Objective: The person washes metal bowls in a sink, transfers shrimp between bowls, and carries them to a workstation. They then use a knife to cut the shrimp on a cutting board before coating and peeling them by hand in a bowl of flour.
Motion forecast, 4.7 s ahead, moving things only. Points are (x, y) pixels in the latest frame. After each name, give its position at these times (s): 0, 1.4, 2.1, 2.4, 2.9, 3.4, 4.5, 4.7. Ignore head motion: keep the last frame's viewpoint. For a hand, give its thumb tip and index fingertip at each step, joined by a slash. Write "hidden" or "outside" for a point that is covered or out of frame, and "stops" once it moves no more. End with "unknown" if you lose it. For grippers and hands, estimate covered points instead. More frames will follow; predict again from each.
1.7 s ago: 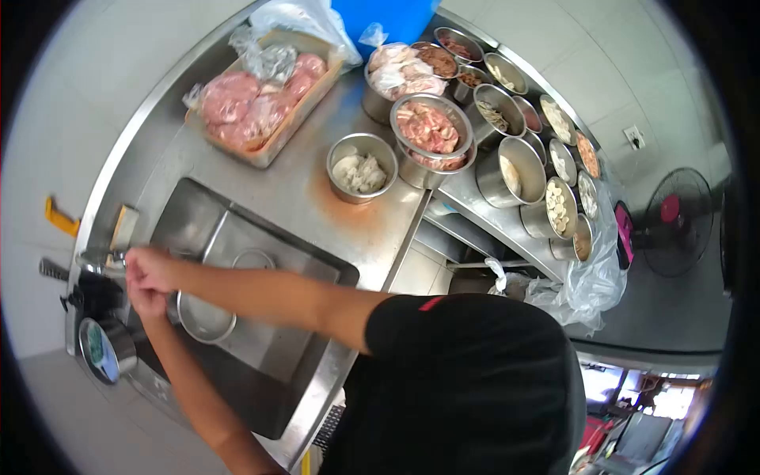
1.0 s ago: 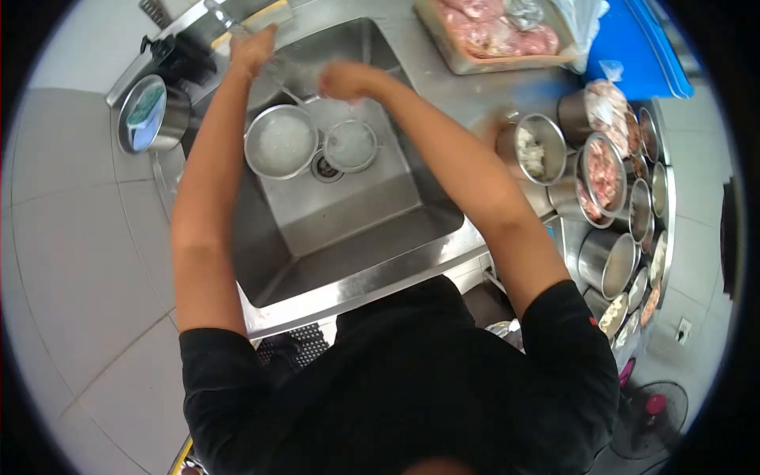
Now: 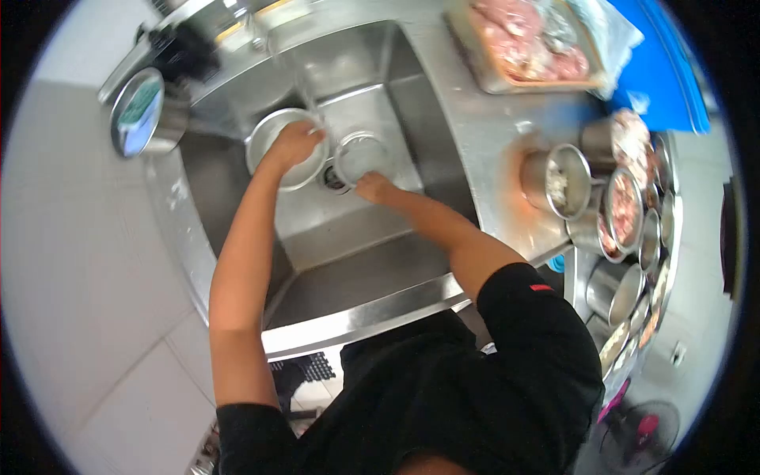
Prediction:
steel mixing bowl: (286, 148) (322, 97) (323, 117) (284, 153) (296, 168) (334, 173) (655, 215) (653, 219)
chrome faucet: (248, 24) (248, 24) (248, 24) (247, 5) (248, 15) stops
handful of raw shrimp: hidden hidden hidden hidden hidden hidden (684, 235) (660, 239)
left hand: (323, 133)/(312, 133) (288, 101)/(292, 97) (298, 123)/(320, 92) (255, 179)/(254, 163) (287, 205)/(278, 176) (361, 209)/(336, 190) (663, 238)/(658, 222) (658, 244)/(654, 231)
right hand: (362, 196)/(363, 194) (305, 139)/(312, 130) (326, 64)/(317, 62) (247, 46)/(258, 35) (402, 89)/(391, 61) (672, 238)/(668, 235) (691, 245)/(689, 243) (649, 241)/(650, 235)

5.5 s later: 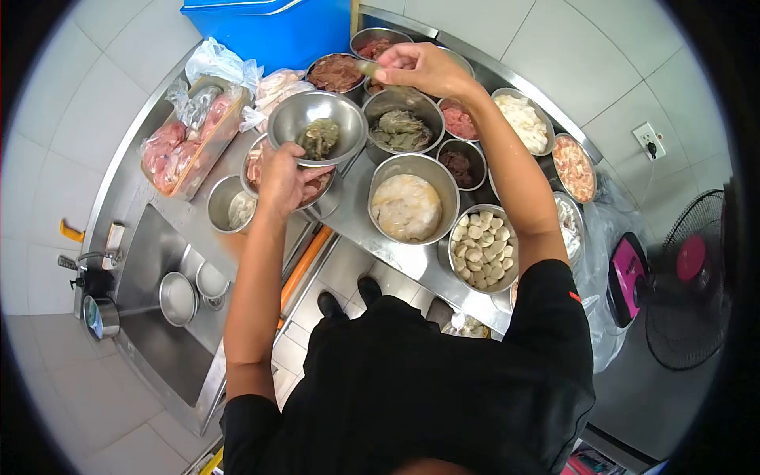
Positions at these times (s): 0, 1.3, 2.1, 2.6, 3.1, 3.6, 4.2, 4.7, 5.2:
steel mixing bowl: (317, 128) (337, 125) (282, 174) (253, 228) (222, 288) (225, 363) (341, 473) (469, 472) outside
handful of raw shrimp: (318, 138) (337, 131) hidden hidden hidden hidden hidden hidden hidden
raw shrimp: hidden hidden hidden (403, 122) (348, 122) hidden hidden hidden hidden
left hand: (300, 150)/(306, 140) (319, 145)/(330, 136) (261, 207)/(263, 185) (233, 266)/(231, 242) (209, 325)/(205, 310) (229, 399)/(220, 389) outside (488, 471)/(485, 472) outside
right hand: (383, 74)/(385, 72) (377, 73)/(377, 72) (386, 131)/(385, 126) (394, 102)/(388, 104) (334, 118)/(332, 105) (176, 370)/(174, 361) outside outside outside

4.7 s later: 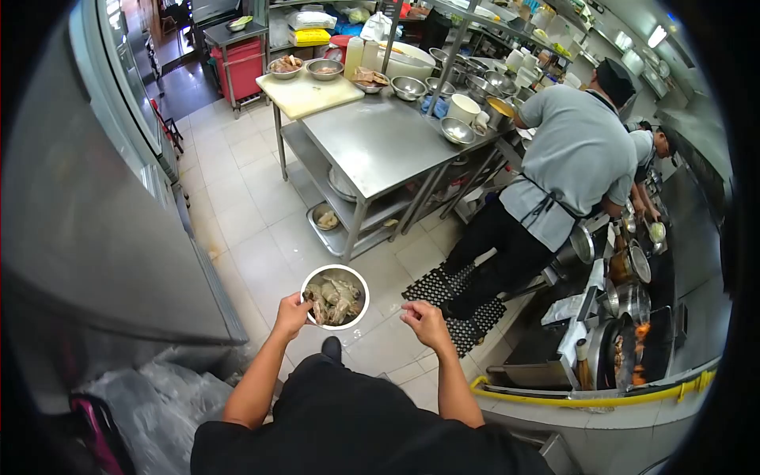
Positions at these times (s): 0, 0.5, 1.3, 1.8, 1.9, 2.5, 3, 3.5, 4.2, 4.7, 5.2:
steel mixing bowl: (335, 297) (324, 169) (357, 104) stops
orange-handled knife: hidden hidden (404, 59) (404, 59) (404, 59) (414, 63) (391, 38) (334, 7) (346, 125) (372, 178) (383, 164)
left hand: (314, 301)/(318, 299) (304, 165)/(309, 163) (229, 156)/(225, 151) (215, 115)/(213, 112) (209, 126)/(208, 124) (205, 138)/(205, 142) (201, 150)/(201, 149) (216, 137)/(217, 138) (285, 83)/(286, 85) (363, 106)/(369, 101) (357, 81)/(358, 83)
right hand: (405, 316)/(406, 308) (387, 156)/(385, 169) (307, 46)/(308, 54) (360, 22)/(364, 23) (374, 30)/(378, 32) (383, 47)/(387, 50) (381, 21)/(386, 22) outside (304, 98)/(314, 103) (338, 157)/(348, 156) (350, 140)/(361, 137)

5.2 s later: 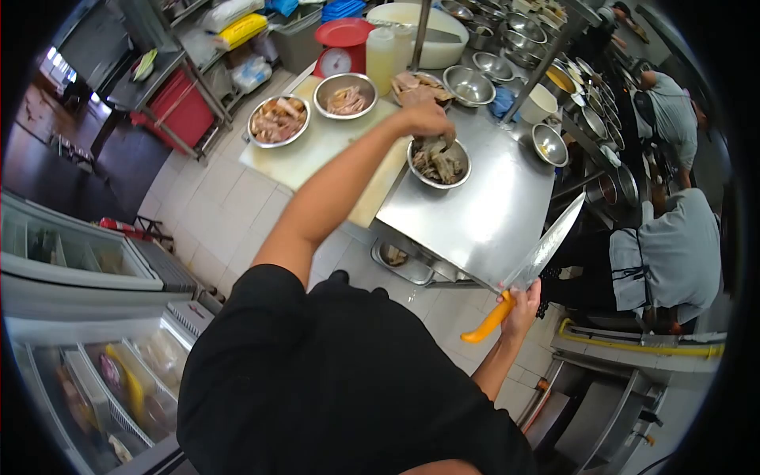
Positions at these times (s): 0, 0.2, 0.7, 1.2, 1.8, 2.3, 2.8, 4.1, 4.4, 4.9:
orange-handled knife: (530, 267) (507, 261) (436, 247) (404, 255) (397, 242) (395, 251) (396, 248) (389, 247) (384, 248) (390, 250)
raw shrimp: (437, 145) (379, 163) (330, 180) (341, 168) (345, 167) (348, 167) (349, 166) stops
left hand: (444, 131)/(438, 129) (384, 152)/(380, 156) (340, 161)/(336, 152) (331, 181)/(334, 165) (333, 181)/(339, 172) (334, 178)/(339, 172) stops
right hand: (517, 285)/(523, 272) (501, 256)/(503, 249) (429, 257)/(427, 253) (397, 254)/(407, 226) (385, 241)/(392, 215) (385, 250)/(388, 223) (386, 247)/(390, 221) (374, 240)/(379, 216) (367, 241)/(374, 216) (376, 243)/(381, 216)

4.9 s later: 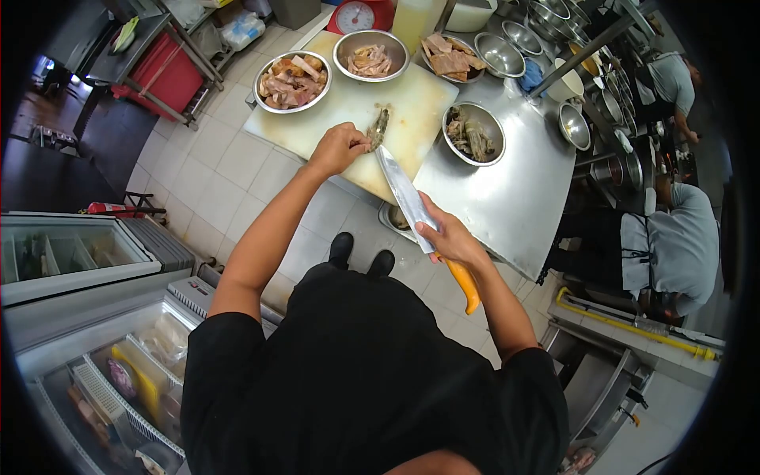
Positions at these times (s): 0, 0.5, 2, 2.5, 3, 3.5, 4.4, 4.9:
orange-handled knife: (422, 228) (413, 226) (413, 232) (404, 231) (401, 236) (430, 238) (517, 165) (517, 165)
steel bowl with yellow residue: (574, 126) (574, 126) (574, 126) (574, 126) (574, 126) (574, 126) (578, 128) (587, 223)
raw shrimp: (378, 129) (371, 126) (365, 129) (357, 131) (355, 133) (357, 133) (355, 142) (355, 142)
left hand: (366, 148)/(367, 143) (366, 148)/(364, 144) (361, 154)/(360, 148) (359, 156)/(357, 151) (358, 155)/(356, 152) (358, 155)/(354, 154) (321, 157)/(316, 153) (376, 133)/(371, 128)
right hand: (417, 228)/(418, 196) (409, 226)/(412, 196) (405, 231)/(407, 198) (400, 233)/(402, 201) (394, 235)/(399, 201) (438, 245)/(441, 231) (578, 143)/(569, 148) (580, 244)/(576, 248)

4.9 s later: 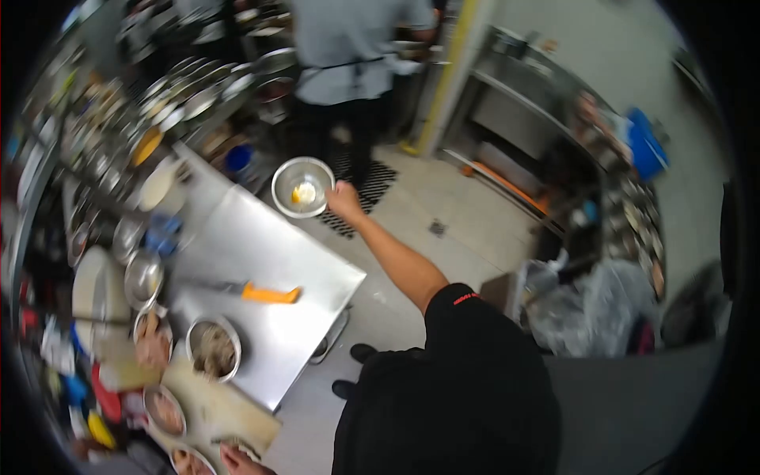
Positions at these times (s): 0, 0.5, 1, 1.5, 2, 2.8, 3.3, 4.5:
orange-handled knife: (241, 290) (241, 290) (241, 290) (236, 288) (232, 273) (270, 304) (263, 327) (307, 393)
steel bowl with yellow residue: (303, 188) (537, 89) hidden hidden hidden hidden hidden hidden
raw shrimp: (237, 446) (237, 446) (237, 446) (237, 446) (210, 446) (216, 461) stops
left hand: (224, 447)/(221, 442) (205, 408)/(212, 409) (226, 456)/(219, 450) (231, 469)/(223, 466) (219, 440)/(202, 446) (210, 342)/(200, 336) (215, 430)/(220, 431) (244, 435)/(234, 429)
right hand: (329, 191)/(334, 195) (534, 106)/(535, 118) (276, 196)/(279, 198) (270, 309)/(257, 290) (262, 321)/(259, 311) (289, 346)/(296, 343) (265, 358)/(268, 354) (309, 415)/(282, 403)

